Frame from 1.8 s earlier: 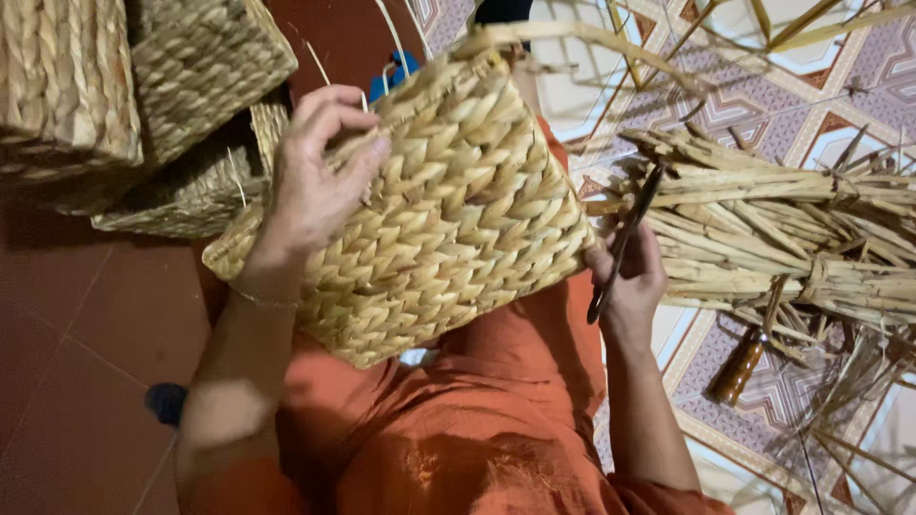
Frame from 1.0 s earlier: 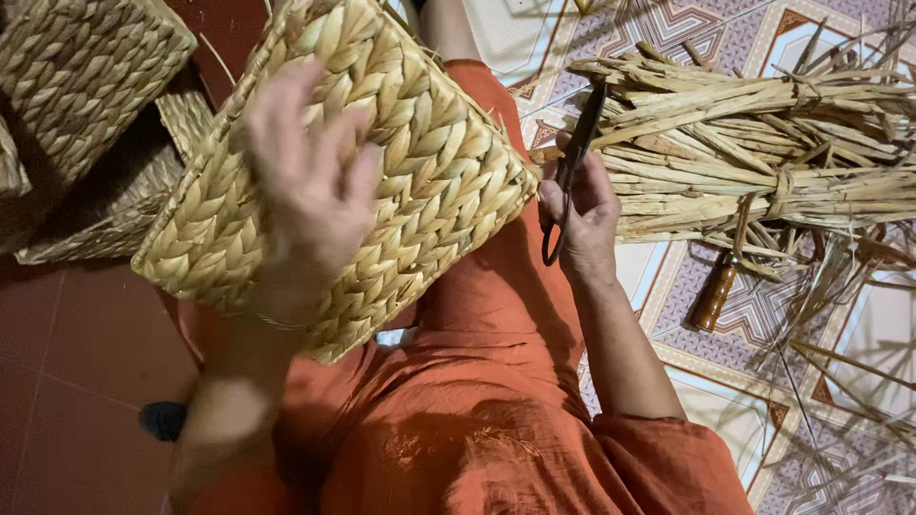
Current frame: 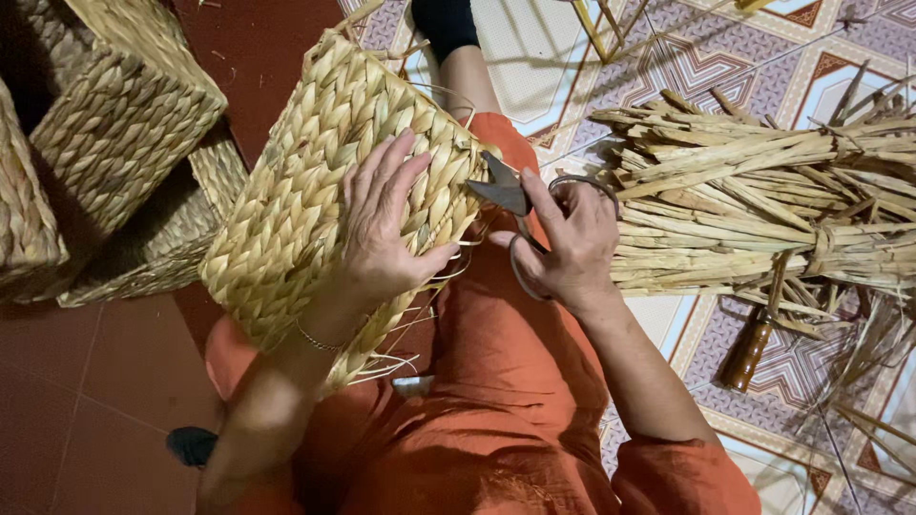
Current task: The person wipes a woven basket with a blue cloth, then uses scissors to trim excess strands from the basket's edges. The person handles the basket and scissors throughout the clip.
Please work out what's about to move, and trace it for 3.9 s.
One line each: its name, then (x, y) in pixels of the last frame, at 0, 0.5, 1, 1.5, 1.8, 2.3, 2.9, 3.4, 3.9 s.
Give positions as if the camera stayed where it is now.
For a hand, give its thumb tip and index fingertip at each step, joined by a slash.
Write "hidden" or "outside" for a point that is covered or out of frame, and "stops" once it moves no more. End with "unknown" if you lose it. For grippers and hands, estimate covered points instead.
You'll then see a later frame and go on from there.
black metal scissors: (527, 212) (521, 205) (522, 207) (522, 206) (523, 208) (560, 206) (542, 217) (547, 182) (548, 183)
left hand: (447, 245)/(424, 154) (451, 247)/(428, 159) (452, 249)/(428, 161) (451, 249)/(428, 162) (453, 253)/(430, 166) (453, 222)/(432, 160) (464, 132)/(465, 137) (461, 135)/(468, 130) (465, 137)/(477, 127)
right hand: (501, 228)/(531, 171) (496, 225)/(528, 169) (495, 245)/(527, 173) (493, 235)/(530, 161) (496, 236)/(530, 168) (534, 224)/(559, 161) (513, 244)/(536, 174) (531, 236)/(549, 150) (548, 215)/(547, 139)

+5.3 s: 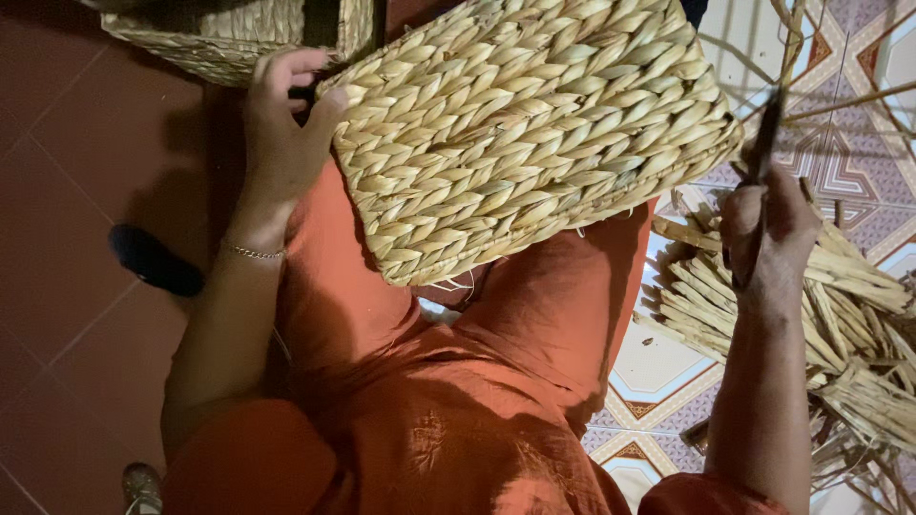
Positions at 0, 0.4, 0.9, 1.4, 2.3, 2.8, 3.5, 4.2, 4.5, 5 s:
partly woven basket with yellow frame: (522, 132) (526, 135) (544, 112) (580, 122) (616, 127) (614, 136) (609, 153) (621, 154) (614, 159) (609, 152)
black metal scissors: (759, 164) (746, 154) (823, 167) (768, 232) (768, 248) (802, 330) (533, 259) (563, 263) (585, 267) (570, 262)
left hand: (338, 98)/(320, 65) (352, 94)/(335, 74) (318, 41)/outside (401, 73)/outside (444, 115)/(393, 39) (450, 130)/(400, 66) (482, 168)/(452, 173) (467, 167)/(448, 173) (462, 166)/(442, 167) (456, 165)/(441, 165)
right hand: (742, 184)/(748, 159) (729, 155)/(731, 137) (807, 157)/(821, 125) (739, 227)/(784, 193) (734, 249)/(783, 221) (768, 336)/(815, 304) (532, 274)/(515, 233) (569, 288)/(538, 240) (597, 287)/(556, 245) (576, 274)/(547, 245)

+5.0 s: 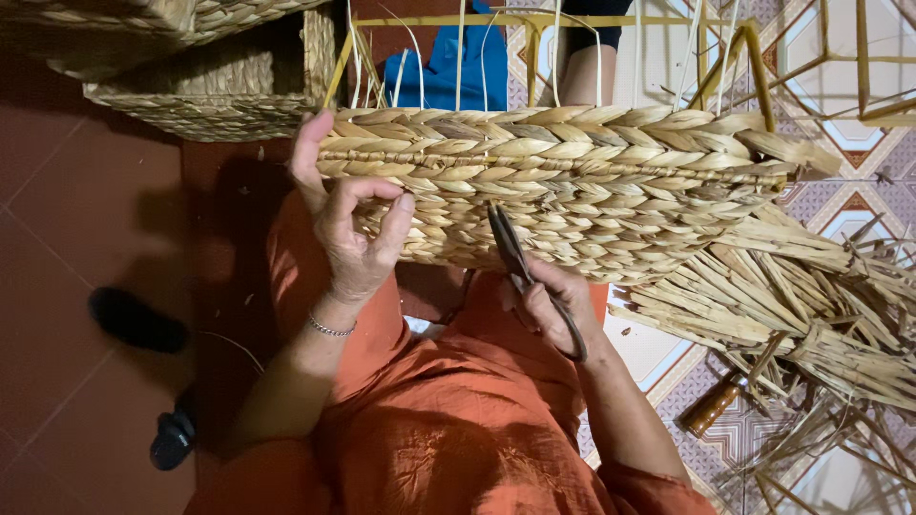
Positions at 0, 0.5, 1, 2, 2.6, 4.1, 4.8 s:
partly woven basket with yellow frame: (544, 172) (541, 171) (540, 167) (506, 171) (491, 178) (501, 176) (503, 173)
black metal scissors: (525, 275) (525, 274) (514, 281) (535, 276) (511, 280) (511, 276) (550, 286)
left hand: (406, 196)/(391, 197) (403, 198)/(388, 197) (407, 184)/(384, 189) (450, 224)/(447, 211) (429, 224)/(431, 224) (443, 230)/(444, 229) (438, 238)/(433, 230)
right hand: (532, 285)/(503, 261) (541, 283)/(497, 256) (491, 305)/(510, 245) (519, 286)/(529, 238) (500, 300)/(498, 268) (484, 294)/(491, 243) (524, 313)/(546, 250)

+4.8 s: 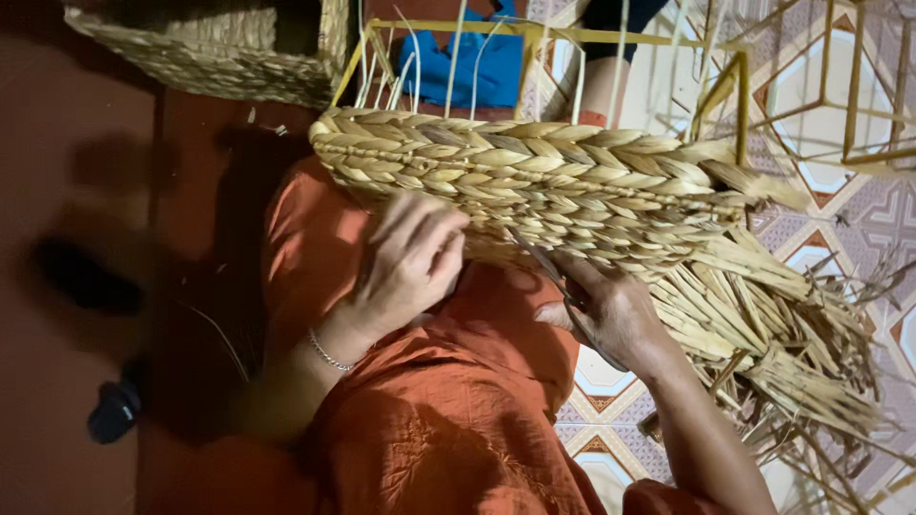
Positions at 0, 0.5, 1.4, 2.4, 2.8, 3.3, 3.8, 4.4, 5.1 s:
partly woven basket with yellow frame: (530, 172) (531, 175) (570, 164) (579, 164) (561, 166) (578, 170) (577, 176) (582, 181) (581, 169)
black metal scissors: (565, 289) (576, 304) (649, 315) (744, 233) (761, 211) (785, 236) (741, 312) (714, 266) (758, 314)
left hand: (457, 233)/(454, 224) (488, 205)/(492, 147) (676, 186)/(681, 181) (658, 207)/(671, 179) (639, 207)/(668, 154) (640, 223)/(667, 168) (724, 211)/(711, 204) (733, 208)/(728, 201) (653, 204)/(680, 159)
right hand: (538, 315)/(561, 253) (549, 333)/(563, 272) (643, 333)/(623, 275) (696, 226)/(748, 192) (714, 197)/(747, 179) (747, 228)/(767, 207) (687, 328)/(745, 263) (746, 267)/(733, 215) (724, 350)/(734, 288)

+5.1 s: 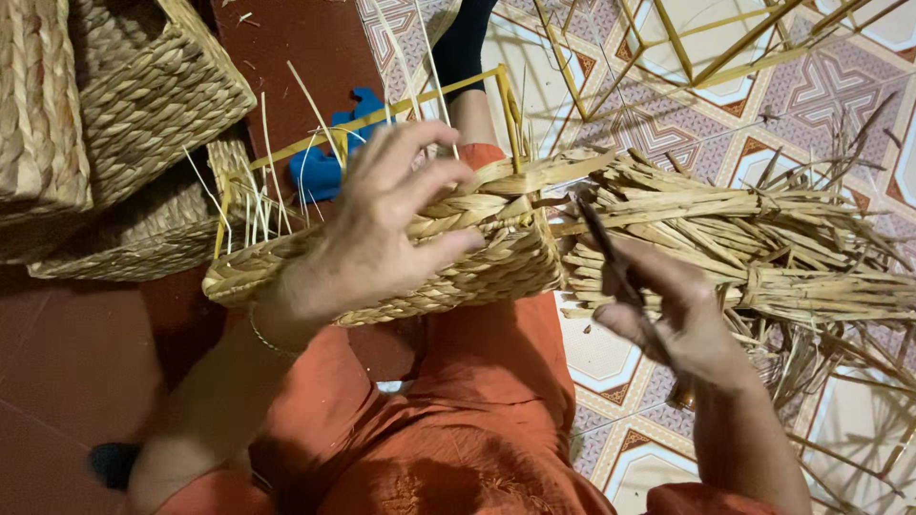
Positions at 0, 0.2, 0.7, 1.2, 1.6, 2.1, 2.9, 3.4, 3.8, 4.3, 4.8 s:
partly woven basket with yellow frame: (386, 229) (385, 228) (383, 227) (375, 228) (384, 226) (409, 239) (411, 245) (431, 244) (415, 238) (429, 221) (400, 224)
black metal scissors: (618, 272) (581, 318) (544, 305) (517, 310) (503, 310) (565, 294) (533, 280) (594, 264) (567, 268) (571, 279) (597, 280)
left hand: (468, 225)/(460, 182) (481, 248)/(481, 201) (477, 239)/(476, 206) (475, 232)/(471, 207) (468, 227)/(468, 205) (477, 226)/(470, 205) (528, 206)/(522, 199) (464, 112)/(465, 121) (415, 194)/(397, 168) (352, 246)/(341, 201) (242, 266)/(239, 242)
right hand: (601, 319)/(592, 255) (565, 346)/(559, 279) (539, 323)/(526, 313) (541, 310)/(487, 290) (536, 301)/(468, 281) (525, 323)/(559, 247) (499, 301)/(537, 229) (592, 270)/(582, 251) (562, 265)/(548, 270) (549, 279)/(554, 251) (556, 290)/(579, 247)

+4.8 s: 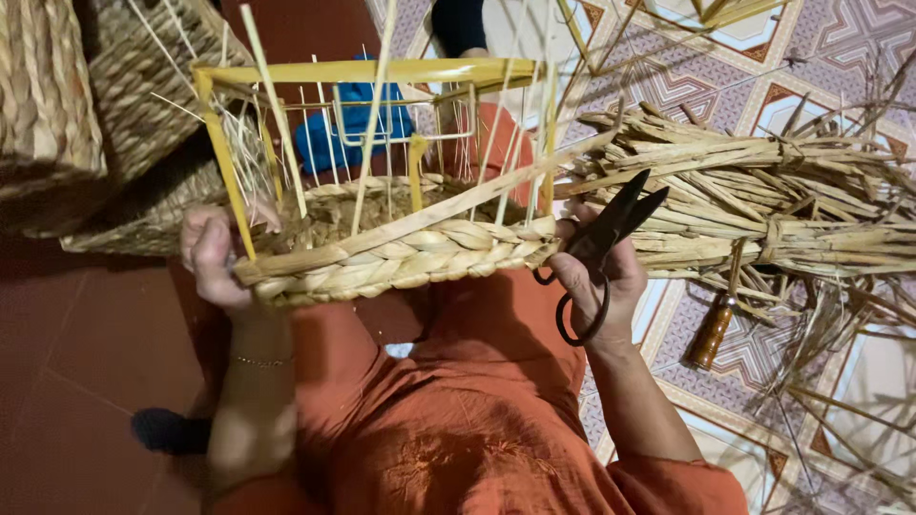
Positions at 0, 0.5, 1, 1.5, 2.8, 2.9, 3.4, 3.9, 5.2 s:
partly woven basket with yellow frame: (386, 193) (368, 231) (380, 221) (390, 213) (403, 219) (402, 221) (389, 226) (371, 229) (324, 254)
black metal scissors: (598, 246) (576, 252) (629, 274) (506, 281) (484, 288) (487, 289) (461, 289) (449, 285) (434, 291)
left hand: (228, 242)/(225, 219) (242, 251)/(260, 247) (253, 258)/(276, 246) (323, 234)/(324, 229) (340, 230)/(335, 235) (342, 232)/(339, 239) (321, 239)/(314, 245) (273, 248)/(256, 239) (340, 269)/(329, 265)
right hand: (555, 258)/(579, 212) (540, 273)/(561, 223) (598, 269)/(615, 237) (480, 321)/(484, 225) (456, 329)/(463, 240) (456, 331)/(463, 234) (441, 334)/(441, 235) (420, 317)/(426, 230) (411, 333)/(419, 239)

